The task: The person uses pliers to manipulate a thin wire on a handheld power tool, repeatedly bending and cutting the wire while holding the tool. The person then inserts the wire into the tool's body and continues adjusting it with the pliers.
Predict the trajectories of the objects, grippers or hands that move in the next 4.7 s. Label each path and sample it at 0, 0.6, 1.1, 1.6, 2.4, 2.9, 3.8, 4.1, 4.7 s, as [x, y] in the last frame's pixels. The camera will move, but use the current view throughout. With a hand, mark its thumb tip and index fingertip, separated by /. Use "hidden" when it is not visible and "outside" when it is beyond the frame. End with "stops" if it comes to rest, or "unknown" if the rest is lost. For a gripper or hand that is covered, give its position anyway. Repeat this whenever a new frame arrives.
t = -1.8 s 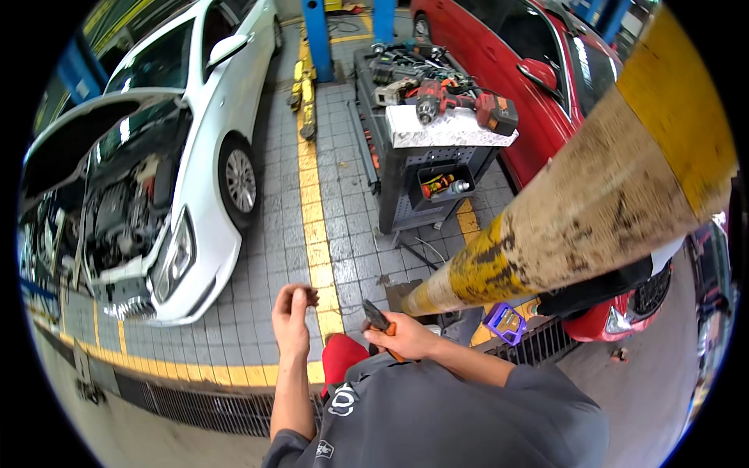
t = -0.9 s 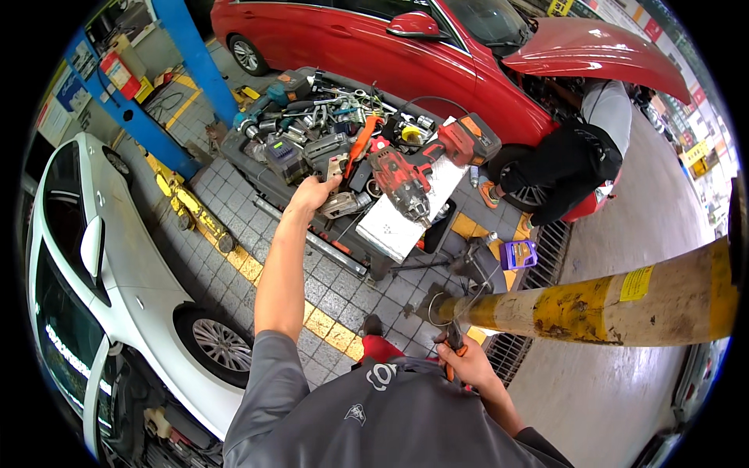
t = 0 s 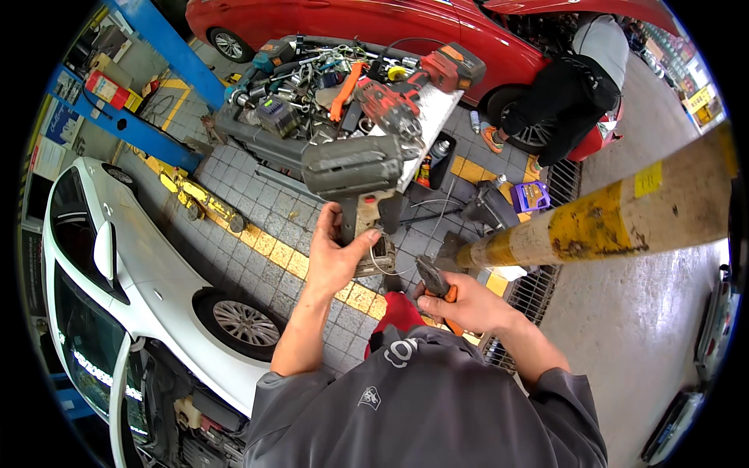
orange-handled pliers: [440, 289] [509, 399] [523, 410] [530, 406] [535, 416] [541, 402] [588, 423] stops
gray cordless impact wrench: [363, 199] [496, 361] [522, 372] [533, 372] [540, 372] [546, 380] [598, 413] [595, 412] [601, 402]
thin metal wire: [380, 264] [471, 388] [518, 398] [553, 403] [548, 428] [530, 449] [589, 441] [574, 449] [575, 455]
left hand: [377, 232]/[355, 208] [491, 377]/[479, 356] [514, 388]/[513, 362] [522, 385]/[524, 362] [532, 376]/[543, 358] [538, 375]/[548, 373] [597, 405]/[587, 414] [590, 409]/[588, 408] [599, 399]/[595, 395]
right hand: [420, 302]/[420, 298] [494, 412]/[498, 410] [510, 417]/[506, 419] [522, 414]/[525, 401] [530, 418]/[547, 403] [534, 408]/[561, 393] [588, 426]/[597, 418] [584, 429]/[593, 420] [583, 426]/[598, 414]

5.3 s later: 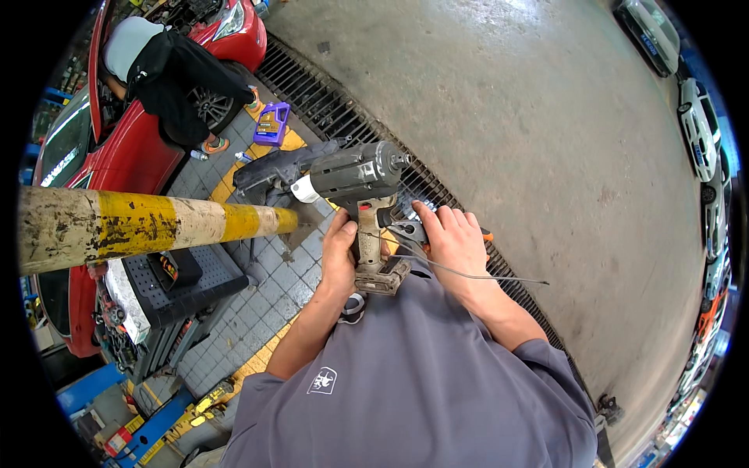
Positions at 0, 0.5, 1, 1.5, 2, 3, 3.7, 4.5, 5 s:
orange-handled pliers: [418, 233] [424, 228] [427, 223] [435, 219] [440, 230] [535, 207] [495, 132] outside outside
gray cordless impact wrench: [367, 209] [370, 202] [373, 199] [380, 197] [390, 202] [406, 201] [422, 58] outside outside
thin metal wire: [452, 270] [455, 262] [466, 239] [477, 235] [475, 268] [506, 264] [500, 95] outside outside
left hand: [349, 221]/[367, 211] [359, 215]/[370, 203] [368, 213]/[379, 203] [369, 211]/[384, 206] [382, 218]/[390, 204] [403, 222]/[409, 201] [426, 66]/[426, 66] outside outside
right hand: [433, 233]/[420, 204] [444, 229]/[428, 201] [447, 228]/[430, 193] [447, 220]/[435, 193] [448, 226]/[440, 197] [532, 210]/[514, 178] [489, 138]/[489, 129] outside outside

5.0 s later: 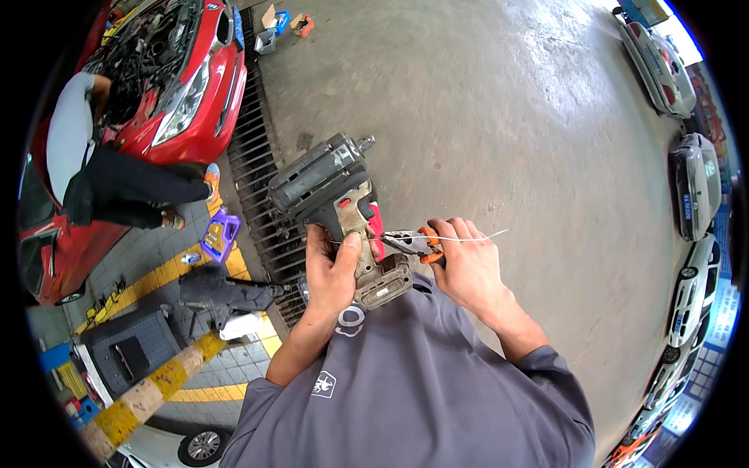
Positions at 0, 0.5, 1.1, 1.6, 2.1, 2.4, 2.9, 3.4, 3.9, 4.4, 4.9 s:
orange-handled pliers: [425, 246] [427, 73] outside outside outside outside outside outside outside outside outside
gray cordless impact wrench: [348, 211] [377, 15] outside outside outside outside outside stops
thin metal wire: [439, 238] [428, 45] outside outside outside outside outside outside outside outside outside
left hand: [352, 232]/[347, 213] [375, 19]/[377, 20] outside outside outside outside outside stops
right hand: [438, 259]/[436, 226] [433, 80]/[425, 67] outside outside outside outside outside outside outside outside outside

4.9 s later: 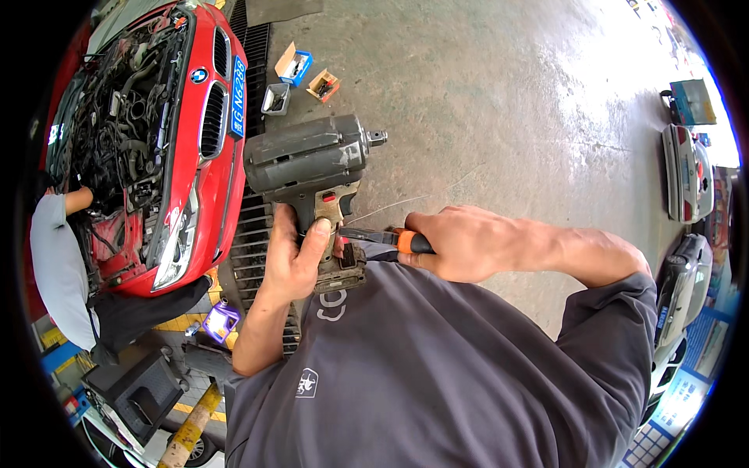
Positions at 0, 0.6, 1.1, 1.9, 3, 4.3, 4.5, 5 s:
orange-handled pliers: [400, 240] [397, 247] [398, 247] [386, 193] [403, 246] [411, 210] [410, 185] [409, 159]
gray cordless impact wrench: [321, 198] [324, 201] [325, 203] [328, 177] [313, 182] [334, 159] [337, 161] [341, 139]
thin metal wire: [410, 200] [406, 205] [408, 214] [410, 197] [393, 242] [384, 226] [393, 215] [412, 193]
left hand: [321, 222]/[317, 194] [324, 222]/[323, 199] [323, 221]/[322, 195] [329, 178]/[333, 185] [304, 202]/[315, 184] [338, 176]/[337, 167] [338, 169]/[335, 161] [341, 152]/[347, 155]
right hand: [404, 258]/[426, 245] [398, 272]/[413, 275] [399, 273]/[409, 271] [410, 193]/[406, 181] [410, 276]/[409, 288] [430, 228]/[424, 208] [440, 191]/[425, 169] [439, 162]/[426, 143]

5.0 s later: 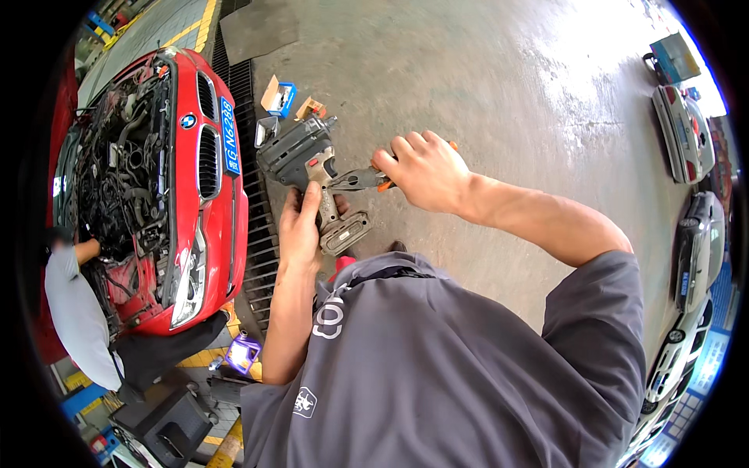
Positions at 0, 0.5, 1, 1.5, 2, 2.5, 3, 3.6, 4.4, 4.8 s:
orange-handled pliers: [377, 178] [493, 130] [448, 209] [398, 238] [394, 239] [400, 246] [405, 245] [404, 216] [384, 153] [417, 197]
gray cordless impact wrench: [312, 171] [275, 178] [267, 167] [284, 169] [284, 182] [300, 183] [321, 167] [307, 163] [335, 163] [307, 161]
thin metal wire: [379, 209] [393, 186] [392, 153] [386, 152] [375, 170] [342, 201] [343, 208] [399, 167] [407, 158] [380, 196]
left hand: [313, 182]/[321, 184] [256, 202]/[285, 174] [249, 194]/[282, 158] [284, 210]/[287, 165] [287, 229]/[280, 174] [312, 231]/[291, 178] [308, 219]/[310, 184] [304, 194]/[321, 183] [328, 162]/[344, 168] [288, 180]/[319, 176]
right hand: [406, 175]/[390, 159] [482, 148]/[466, 135] [454, 255]/[427, 245] [424, 286]/[409, 276] [418, 286]/[405, 265] [420, 291]/[401, 272] [443, 289]/[399, 272] [426, 242]/[403, 201] [420, 152]/[392, 133] [448, 219]/[431, 208]

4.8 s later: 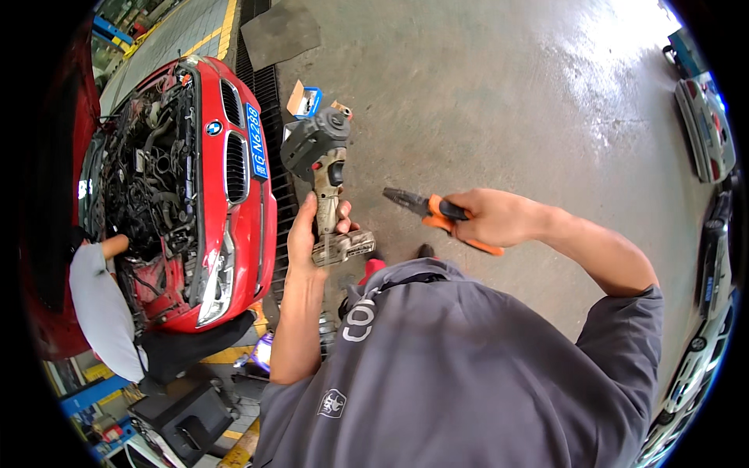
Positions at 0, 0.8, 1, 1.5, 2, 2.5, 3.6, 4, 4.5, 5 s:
orange-handled pliers: [433, 211] [413, 266] [414, 276] [391, 284] [409, 239] [372, 176] [406, 163] [413, 166] [419, 167] [385, 192]
gray cordless impact wrench: [326, 175] [327, 187] [324, 190] [301, 196] [290, 201] [326, 187] [349, 188] [348, 186] [313, 199] [297, 215]
thin metal wire: [397, 210] [318, 319] [329, 328] [291, 331] [279, 329] [346, 345] [370, 348] [367, 349] [289, 342] [261, 379]
left hand: [308, 194]/[339, 190] [294, 197]/[345, 188] [292, 200]/[347, 186] [270, 208]/[327, 197] [258, 209]/[318, 206] [292, 190]/[353, 187] [313, 189]/[378, 196] [310, 190]/[374, 197] [276, 202]/[341, 214] [266, 225]/[322, 234]
right hand: [463, 233]/[447, 222] [447, 297]/[417, 298] [451, 308]/[416, 308] [426, 321]/[398, 323] [411, 285]/[400, 260] [336, 212]/[357, 184] [367, 195]/[373, 180] [373, 183]/[379, 168] [381, 183]/[384, 177] [352, 226]/[340, 203]

